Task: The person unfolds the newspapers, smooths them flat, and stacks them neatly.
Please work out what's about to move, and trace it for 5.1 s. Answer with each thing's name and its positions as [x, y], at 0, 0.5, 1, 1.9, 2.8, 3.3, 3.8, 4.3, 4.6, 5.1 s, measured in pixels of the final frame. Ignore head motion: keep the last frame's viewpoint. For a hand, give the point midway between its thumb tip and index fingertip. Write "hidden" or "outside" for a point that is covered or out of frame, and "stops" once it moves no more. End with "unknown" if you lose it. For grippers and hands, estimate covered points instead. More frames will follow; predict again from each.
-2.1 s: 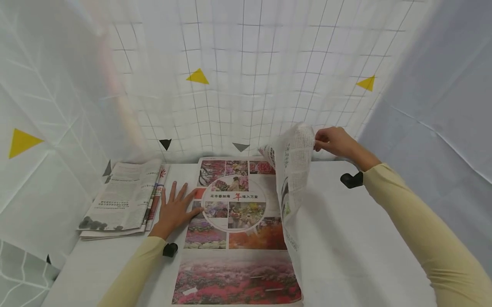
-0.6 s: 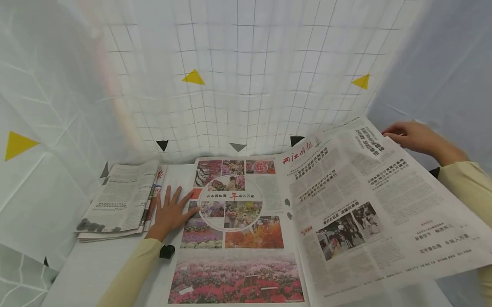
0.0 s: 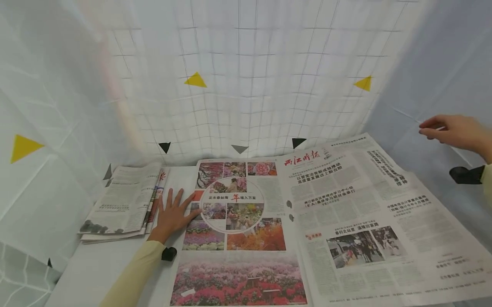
left hand: [201, 203] [201, 204] [201, 204] [201, 203] [201, 202] [202, 201] [203, 202] [203, 200] [204, 200] [194, 195]
right hand: [428, 128] [398, 133] [354, 159] [331, 192] [328, 199] stops

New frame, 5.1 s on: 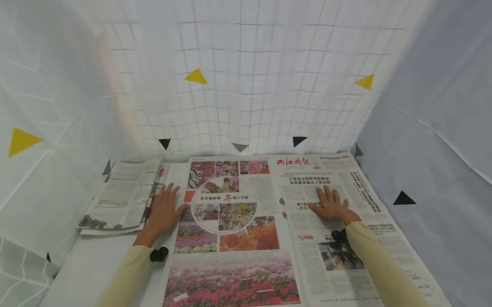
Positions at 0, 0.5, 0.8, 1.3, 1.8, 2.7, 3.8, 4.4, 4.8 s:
newspaper with orange full-page ad: [124, 195] [124, 194] [125, 195] [133, 194] [157, 192] [184, 191] [203, 192] [216, 190] [227, 189]
left hand: [185, 196] [149, 198] [151, 198] [156, 196] [179, 192] [205, 196] [218, 202] [233, 200] [242, 200]

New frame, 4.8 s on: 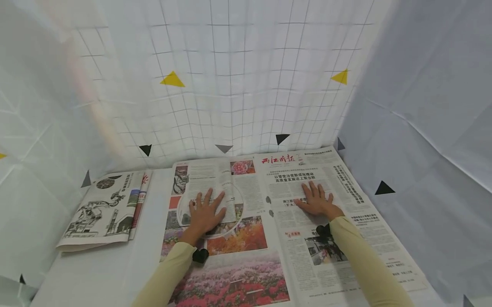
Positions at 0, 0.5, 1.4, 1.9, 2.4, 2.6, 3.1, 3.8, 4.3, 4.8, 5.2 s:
newspaper with orange full-page ad: [210, 191] [213, 191] [228, 189] [243, 188] [241, 188] [242, 188] [242, 188] [242, 187] [242, 187] [244, 188] [246, 185]
left hand: [229, 201] [211, 201] [223, 202] [239, 202] [236, 201] [236, 201] [227, 199] [229, 198] [224, 198] [227, 204] [220, 203]
right hand: [304, 192] [304, 192] [304, 192] [282, 192] [250, 212] [250, 211] [252, 208] [240, 200] [250, 181] [271, 172] [286, 180]

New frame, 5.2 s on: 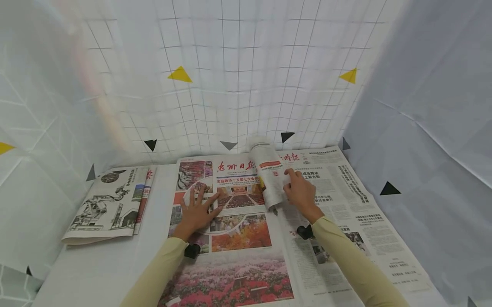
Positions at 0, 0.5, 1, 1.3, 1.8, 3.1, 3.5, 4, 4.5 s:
newspaper with orange full-page ad: [251, 183] [261, 180] [261, 180] [261, 180] [261, 180] [255, 180] stops
left hand: [224, 200] [218, 199] [217, 199] [215, 197] [215, 198] [223, 201] [224, 201] [220, 200] [219, 198]
right hand: [291, 179] [303, 191] [282, 191] [274, 194] [274, 194] [274, 177] [270, 168] [266, 183] [262, 205]

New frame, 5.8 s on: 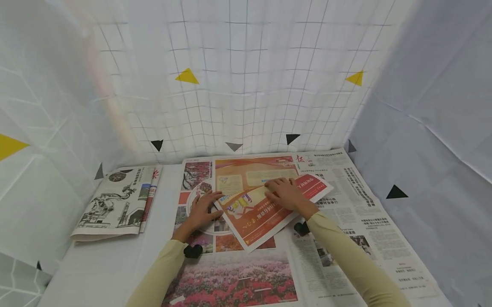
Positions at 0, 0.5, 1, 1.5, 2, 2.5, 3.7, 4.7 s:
newspaper with orange full-page ad: [261, 196] [262, 200] [262, 207] [264, 212] stops
right hand: [270, 190] [274, 196] [276, 199] [278, 204] [278, 206] [278, 199] [286, 196] [287, 196]

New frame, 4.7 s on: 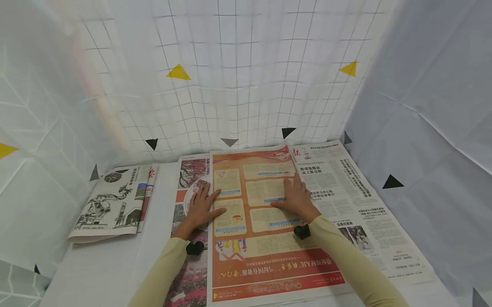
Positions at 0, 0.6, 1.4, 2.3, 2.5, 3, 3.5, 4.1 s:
left hand: [226, 199] [220, 201] [216, 201] [252, 202] [263, 200] [284, 198] [291, 194] [284, 187]
right hand: [283, 190] [285, 189] [302, 189] [298, 195] stops

